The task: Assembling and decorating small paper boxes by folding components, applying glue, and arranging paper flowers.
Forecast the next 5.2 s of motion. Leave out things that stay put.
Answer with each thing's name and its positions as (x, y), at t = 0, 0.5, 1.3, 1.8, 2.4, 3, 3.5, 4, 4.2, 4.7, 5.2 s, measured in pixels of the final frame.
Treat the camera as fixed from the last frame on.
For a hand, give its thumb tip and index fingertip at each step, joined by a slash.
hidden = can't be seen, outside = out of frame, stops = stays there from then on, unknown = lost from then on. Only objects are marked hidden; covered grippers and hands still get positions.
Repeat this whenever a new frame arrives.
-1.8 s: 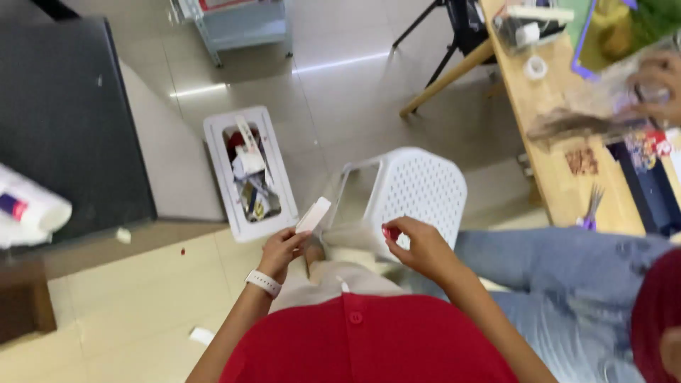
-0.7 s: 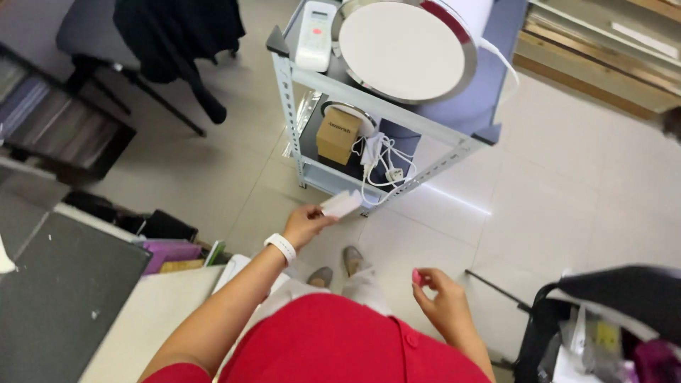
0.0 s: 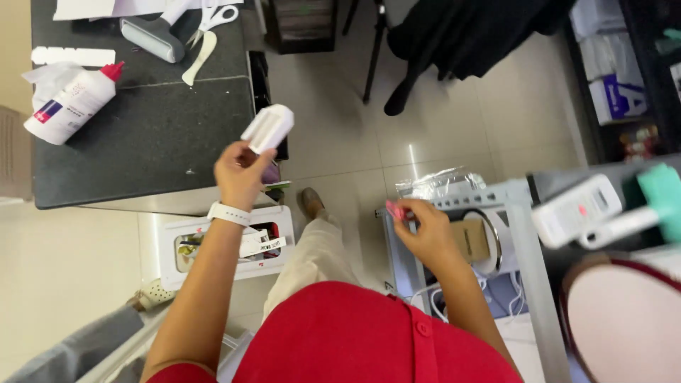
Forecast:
white folded paper box: (268, 129) (191, 118) (183, 114) (186, 116) (174, 111) stops
pink paper rose: (395, 210) (263, 80) (226, 84) (191, 106) (163, 77) (177, 88) (173, 88) (155, 77) (161, 76) (172, 77) (169, 58)
left hand: (270, 151)/(252, 146) (203, 135)/(186, 135) (206, 129)/(191, 130) (211, 126)/(196, 128) (202, 109)/(172, 131) (180, 89)/(176, 94) (168, 93)/(168, 95) (158, 74)/(155, 74) (167, 65)/(169, 64) (164, 90)/(168, 92) (171, 66)/(163, 64)
right hand: (394, 218)/(392, 206) (267, 84)/(251, 77) (240, 86)/(221, 86) (202, 107)/(183, 110) (178, 82)/(155, 79) (172, 75)/(165, 78) (166, 78)/(166, 72) (161, 80)/(165, 83) (168, 80)/(171, 86) (157, 64)/(161, 61) (151, 45)/(157, 42)

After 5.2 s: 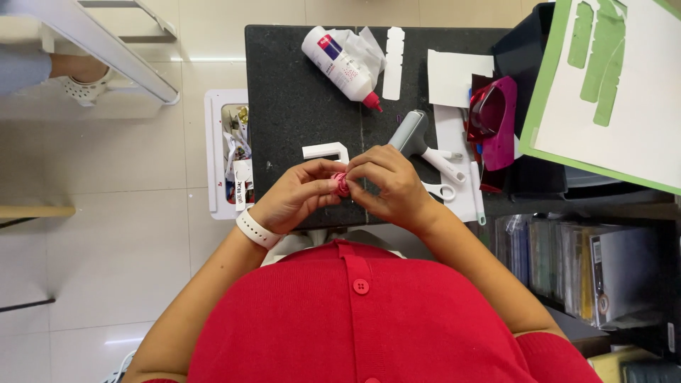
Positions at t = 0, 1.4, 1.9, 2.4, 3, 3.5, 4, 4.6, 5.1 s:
pink paper rose: (342, 184) (353, 177) (345, 184) (344, 176) (336, 180) (339, 177) (341, 169) (339, 164) (334, 169)
left hand: (337, 182)/(348, 168) (349, 164)/(363, 159) (350, 185)/(360, 177) (351, 188)/(350, 163) (331, 183)/(334, 190) (333, 175)/(333, 169) (343, 176)/(339, 167) (336, 169)/(334, 160) (328, 169)/(329, 161)
right hand: (344, 177)/(349, 180) (362, 168)/(365, 174) (356, 176)/(359, 180) (352, 173)/(352, 175) (337, 180)/(339, 184) (340, 174)/(344, 179) (342, 168)/(346, 172) (347, 170)/(351, 154) (336, 178)/(339, 155)

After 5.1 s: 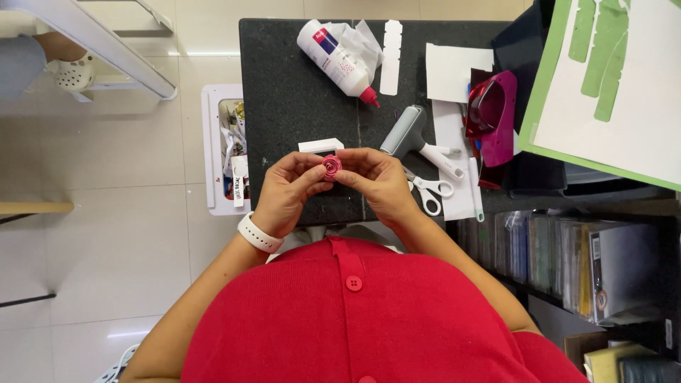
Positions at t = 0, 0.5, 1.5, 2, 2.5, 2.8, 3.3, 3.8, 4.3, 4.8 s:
pink paper rose: (331, 166) (335, 176) (339, 180) (330, 191) (324, 207) (327, 174) (327, 168) (318, 166) stops
left hand: (325, 167)/(325, 158) (328, 171)/(328, 164) (335, 178)/(333, 167) (329, 191)/(328, 184) (323, 206)/(320, 200) (311, 187)/(301, 175) (307, 178)/(302, 168) (309, 179)/(305, 168) (313, 179)/(309, 165) (312, 177)/(313, 160)
right hand: (333, 176)/(336, 152) (340, 179)/(339, 160) (345, 182)/(350, 163) (328, 204)/(330, 177) (320, 212)/(315, 198) (324, 179)/(322, 166) (329, 175)/(327, 171) (319, 169)/(320, 164) (318, 171)/(313, 166) (322, 175)/(318, 164)

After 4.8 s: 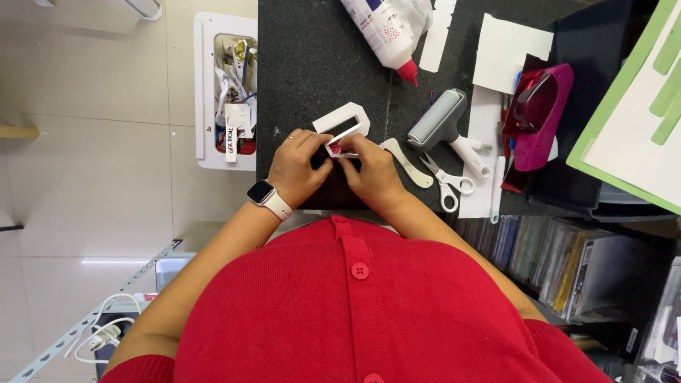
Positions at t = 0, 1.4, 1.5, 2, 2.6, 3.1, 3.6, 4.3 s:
white folded paper box: (343, 129) (321, 135) (310, 132) (252, 136) (202, 151) (25, 240) outside outside
pink paper rose: (335, 148) (313, 153) (301, 150) (252, 155) (206, 164) hidden hidden hidden
left hand: (327, 156)/(331, 138) (306, 163)/(305, 147) (299, 162)/(295, 145) (264, 165)/(242, 145) (217, 170)/(192, 155) (49, 236)/(43, 242) outside outside
right hand: (340, 157)/(337, 144) (334, 149)/(324, 106) (324, 147)/(314, 103) (269, 151)/(252, 111) (217, 169)/(190, 124) (222, 169)/(194, 146) (225, 160)/(215, 147) (225, 153)/(221, 148)

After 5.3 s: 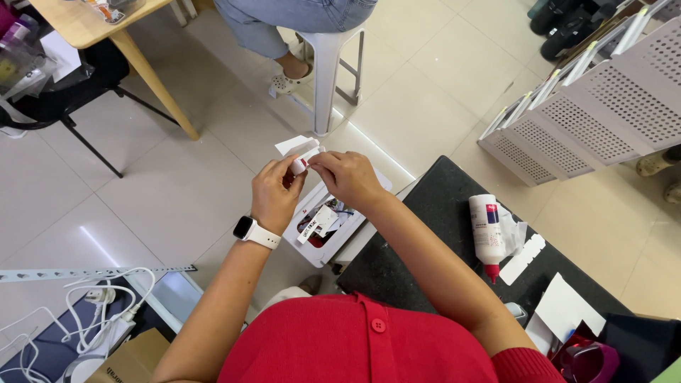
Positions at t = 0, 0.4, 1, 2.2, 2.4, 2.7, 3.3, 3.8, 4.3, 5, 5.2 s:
white folded paper box: (300, 152) (310, 154) (315, 163) (330, 156) (333, 158) (335, 157) (334, 160) (331, 161) (335, 161) (338, 160) (343, 159)
pink paper rose: (304, 163) (311, 164) (313, 169) (327, 176) (331, 178) (333, 179) (334, 179) (329, 177) (336, 182) stops
left hand: (303, 170)/(297, 156) (315, 172)/(304, 158) (317, 177)/(309, 168) (327, 182)/(320, 163) (330, 182)/(325, 164) (333, 183)/(328, 163) (340, 190)/(327, 169) (331, 187)/(320, 168) (335, 189)/(326, 169) (338, 189)/(330, 168) (339, 190)/(334, 169)
right hand: (314, 165)/(313, 163) (321, 167)/(328, 174) (337, 167)/(336, 167) (358, 165)/(342, 170) (361, 164)/(346, 166) (362, 165)/(349, 165) (361, 165)/(350, 166) (358, 167)/(356, 158) (358, 185)/(340, 175) (347, 185)/(342, 176) (344, 184)/(347, 177)

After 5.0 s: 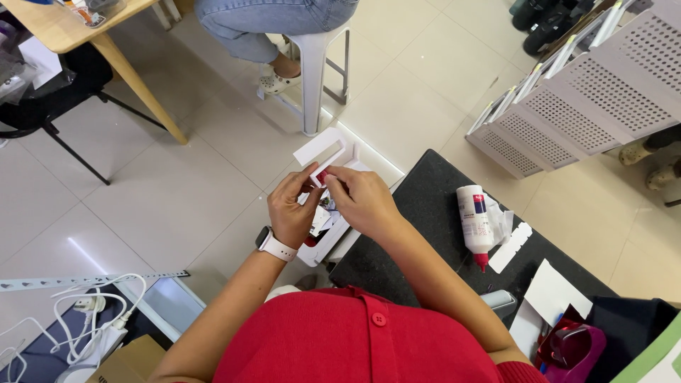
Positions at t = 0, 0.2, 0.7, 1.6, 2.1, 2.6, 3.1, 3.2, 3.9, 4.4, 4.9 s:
white folded paper box: (323, 155) (328, 154) (332, 157) (342, 164) (339, 164) (336, 167) (338, 166) (337, 165) (327, 158) (356, 163) (354, 163)
pink paper rose: (322, 177) (325, 179) (328, 184) (335, 183) (330, 184) (329, 186) (329, 186) (329, 185) (315, 176) (343, 182) (342, 180)
left hand: (324, 184)/(316, 163) (326, 185)/(320, 164) (327, 186)/(324, 167) (330, 187)/(329, 169) (329, 188)/(326, 168) (325, 191)/(325, 172) (323, 191)/(326, 170) (322, 190)/(325, 170) (317, 184)/(313, 163) (343, 186)/(339, 165) (341, 186)/(340, 166)
right hand: (332, 179)/(328, 171) (330, 178)/(333, 172) (328, 179)/(331, 174) (359, 165)/(362, 139) (361, 165)/(359, 146) (356, 171)/(352, 148) (357, 174)/(354, 140) (357, 173)/(356, 138) (359, 188)/(377, 145) (367, 181)/(400, 136) (361, 175)/(384, 138)

